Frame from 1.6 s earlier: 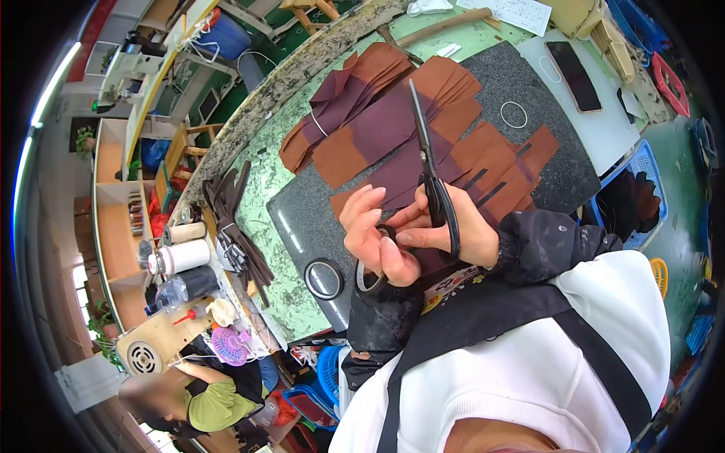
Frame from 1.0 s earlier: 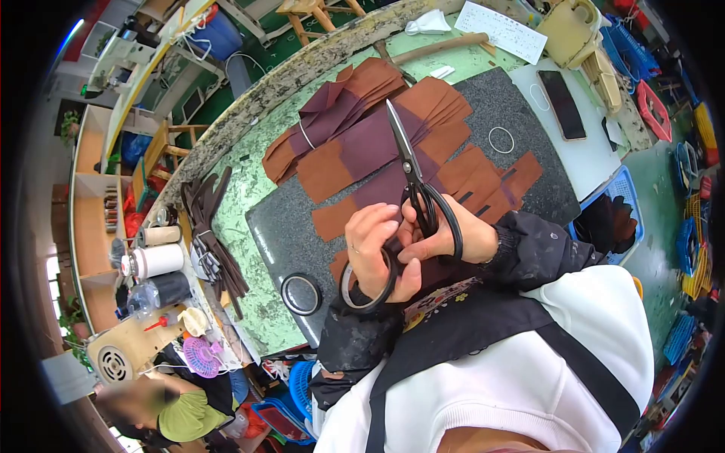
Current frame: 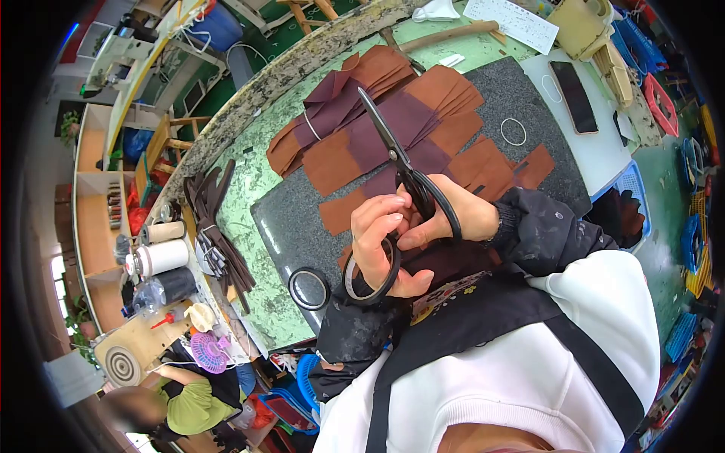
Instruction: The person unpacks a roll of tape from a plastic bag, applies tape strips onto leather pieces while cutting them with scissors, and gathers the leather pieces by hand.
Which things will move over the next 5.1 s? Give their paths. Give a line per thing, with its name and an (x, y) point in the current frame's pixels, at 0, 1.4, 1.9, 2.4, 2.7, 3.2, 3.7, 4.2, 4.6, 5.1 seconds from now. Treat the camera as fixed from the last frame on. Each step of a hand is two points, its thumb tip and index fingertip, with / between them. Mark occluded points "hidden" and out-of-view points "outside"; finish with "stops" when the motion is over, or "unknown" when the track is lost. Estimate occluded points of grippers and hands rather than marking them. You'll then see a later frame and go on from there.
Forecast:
black-handled scissors: (406, 170) (384, 179) (428, 186) (418, 141) (472, 217) (457, 192) (458, 165) (436, 124) (380, 226) (404, 107)
black tape roll: (372, 271) (297, 230) (304, 252) (310, 228) (309, 294) (376, 314) (345, 278) (295, 225) (290, 229) (319, 223)
brown and purple leather piece: (383, 187) (383, 187) (383, 187) (398, 188) (416, 248) (423, 241) (422, 230) (422, 230) hidden hidden
left hand: (437, 269)/(400, 216) (320, 211)/(325, 218) (335, 225)/(328, 220) (335, 227)/(333, 223) (331, 267)/(336, 262) (407, 288)/(405, 282) (401, 268)/(373, 243) (332, 211)/(321, 221) (316, 213)/(321, 225) (335, 193)/(333, 193)
right hand: (404, 247)/(410, 213) (389, 175)/(412, 222) (435, 215)/(446, 198) (454, 147)/(440, 132) (506, 215)/(496, 201) (468, 225)/(474, 202) (445, 228)/(458, 207) (449, 152)/(459, 137) (378, 200)/(406, 260) (426, 140)/(426, 115)

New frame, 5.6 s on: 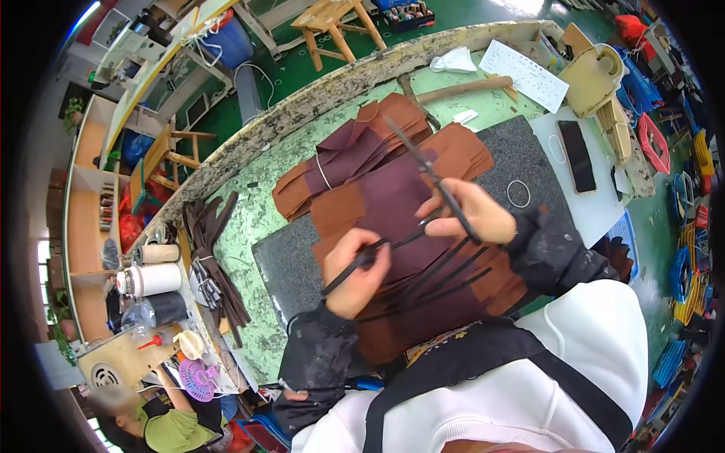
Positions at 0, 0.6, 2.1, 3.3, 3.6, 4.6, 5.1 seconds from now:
black-handled scissors: (437, 183) (441, 130) (427, 195) (431, 120) (403, 176) (432, 139) (469, 198)
black tape roll: (349, 270) (294, 272) (302, 278) (296, 213) (288, 212) (312, 241) (337, 293)
brown and purple leather piece: (394, 189) (394, 189) (392, 221) (406, 247) (406, 247) (406, 247) hidden
brown and purple leather piece: hidden hidden (385, 183) (385, 183) (385, 183) (396, 193) (422, 248)
left hand: (381, 255)/(374, 247) (324, 255)/(317, 258) (338, 262)/(332, 259) (330, 196)/(317, 207) (315, 190)/(313, 206) (343, 236)/(336, 223) (377, 263)/(378, 256)
right hand: (431, 228)/(439, 207) (441, 166)/(451, 150) (455, 194)/(447, 181) (445, 135)/(461, 124) (412, 164)/(422, 226) (453, 158)/(456, 146) (492, 204)/(488, 192)

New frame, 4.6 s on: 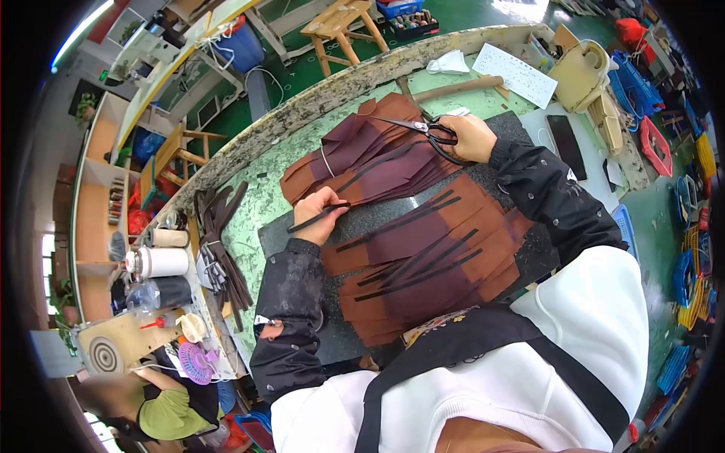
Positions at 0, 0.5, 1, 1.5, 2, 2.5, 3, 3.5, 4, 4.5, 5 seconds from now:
black-handled scissors: (424, 128) (455, 173) (421, 195) (426, 162) (424, 170) (438, 112) (379, 207) (431, 147) (457, 199) (476, 111) (410, 125)
black tape roll: (314, 220) (333, 260) (354, 293) (338, 235) (373, 231) (298, 221) (295, 215) (324, 236) (334, 282) (295, 222) (310, 209)
brown and purple leather piece: (391, 176) (411, 216) (409, 236) (413, 228) (413, 228) (413, 228) (413, 228) (413, 228) hidden hidden hidden
brown and purple leather piece: hidden hidden (393, 173) (393, 173) (393, 173) (393, 173) (393, 173) (396, 183) (411, 235) stops
left hand: (343, 216)/(337, 204) (372, 234)/(372, 226) (390, 270)/(380, 268) (364, 224)/(361, 194) (420, 221)/(395, 216) (332, 198)/(323, 211) (319, 189)/(324, 206) (349, 216)/(351, 203) (369, 266)/(364, 257) (344, 212)/(324, 204) (343, 193)/(332, 203)
right hand: (443, 145)/(445, 134) (476, 180)/(472, 168) (437, 212)/(442, 197) (446, 176)/(442, 160) (414, 210)/(420, 194) (442, 139)/(453, 128) (382, 188)/(399, 240) (446, 167)/(450, 150) (468, 224)/(471, 210) (458, 147)/(471, 133) (414, 151)/(427, 136)

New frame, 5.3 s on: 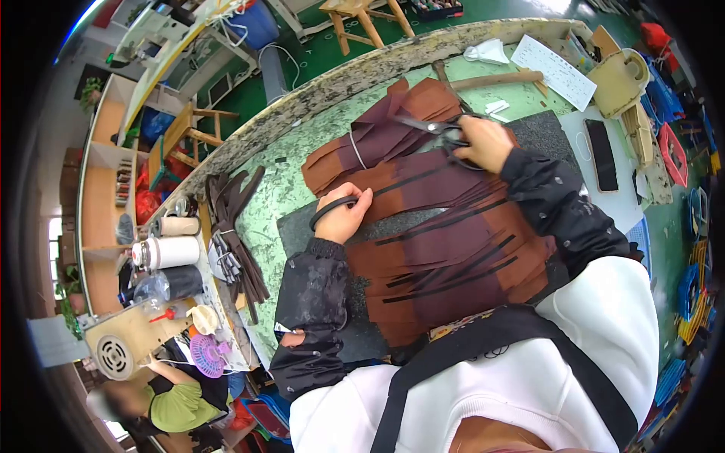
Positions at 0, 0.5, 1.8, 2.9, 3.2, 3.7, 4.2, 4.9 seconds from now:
black-handled scissors: (441, 129) (412, 212) (506, 268) (487, 165) (468, 203) (442, 225) (460, 136) (516, 162)
black tape roll: (333, 210) (326, 206) (369, 332) (333, 241) (326, 239) (326, 239) (366, 222) (395, 248)
brown and purple leather piece: (421, 181) (421, 181) (448, 261) stops
left hand: (366, 195)/(358, 206) (358, 194)/(358, 204) (395, 304)/(400, 301) (368, 229)/(357, 236) (360, 228)/(352, 238) (361, 226)/(358, 227) (392, 205)/(392, 194) (426, 219)/(427, 211)
right hand: (455, 152)/(468, 137) (417, 201)/(436, 243) (527, 257)/(520, 248) (498, 191)/(507, 179) (466, 219)/(479, 241) (453, 244)/(467, 257) (488, 145)/(492, 136) (537, 194)/(538, 179)

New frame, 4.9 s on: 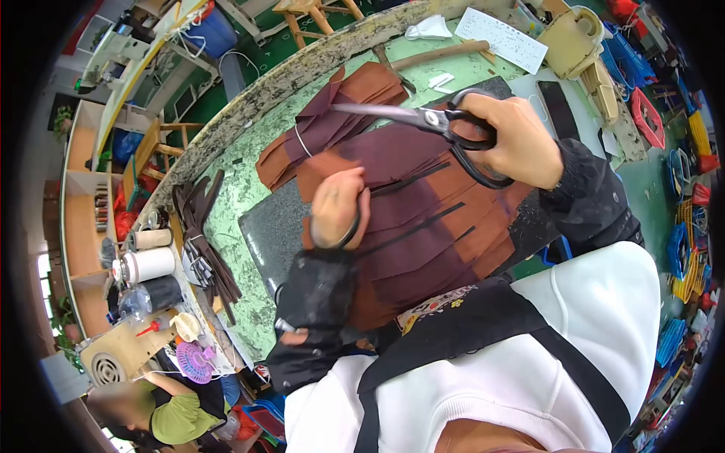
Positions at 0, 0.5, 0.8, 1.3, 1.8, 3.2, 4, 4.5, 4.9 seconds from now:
black-handled scissors: (442, 121) (439, 171) (492, 128) (448, 135) (380, 240) (450, 195) (440, 156) (374, 250) (397, 172)
black tape roll: (338, 226) (370, 258) (302, 258) (302, 245) (298, 242) (324, 290) (304, 248) (299, 248) (331, 237)
left hand: (366, 195)/(364, 186) (407, 250)/(403, 238) (355, 240)/(324, 218) (332, 218)/(325, 225) (327, 226)/(323, 234) (360, 268)/(358, 259) (336, 238)/(329, 246) (323, 232)/(325, 241) (368, 224)/(370, 227)
right hand: (472, 151)/(468, 134) (434, 225)/(447, 207) (472, 182)/(489, 165) (459, 166)/(472, 147) (382, 226)/(404, 269) (475, 206)/(470, 191) (455, 184)/(460, 165) (387, 234)/(408, 280) (386, 233)/(401, 213)

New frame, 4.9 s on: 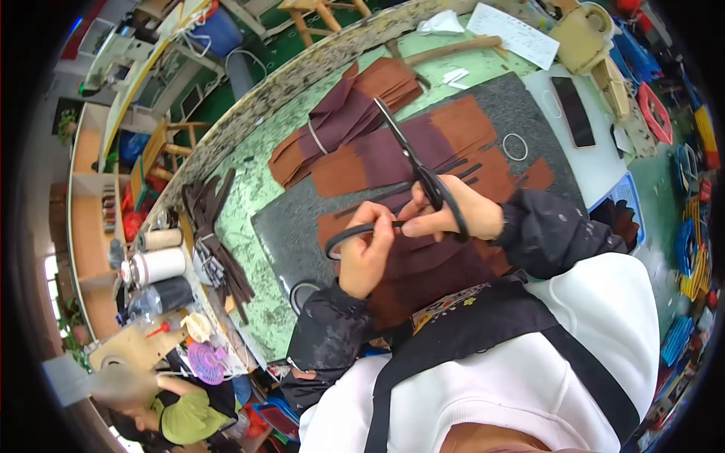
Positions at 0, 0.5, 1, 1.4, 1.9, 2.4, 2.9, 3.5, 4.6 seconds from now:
black-handled scissors: (419, 170) (475, 86) (407, 154) (377, 182) (428, 103) (451, 91) (429, 99) (446, 140) (449, 82)
black tape roll: (352, 237) (285, 198) (295, 185) (298, 188) (365, 204) (385, 186) (317, 232) (319, 202) (293, 178)
brown and purple leather piece: (397, 153) (397, 153) (397, 153) (397, 153) (397, 153) (397, 153) (397, 153) (403, 160) (412, 189)
left hand: (390, 222)/(391, 226) (327, 177)/(321, 189) (328, 164)/(324, 177) (325, 174)/(323, 182) (396, 177)/(396, 171) (409, 164)/(409, 157) (333, 194)/(330, 179) (347, 184)/(352, 174) (331, 159)/(320, 171)
right hand: (409, 232)/(423, 211) (464, 121)/(477, 109) (416, 131)/(431, 199) (381, 171)/(403, 212) (428, 127)/(444, 129) (449, 129)/(459, 130) (447, 135)/(453, 119) (471, 143)/(465, 124) (448, 115)/(463, 106)

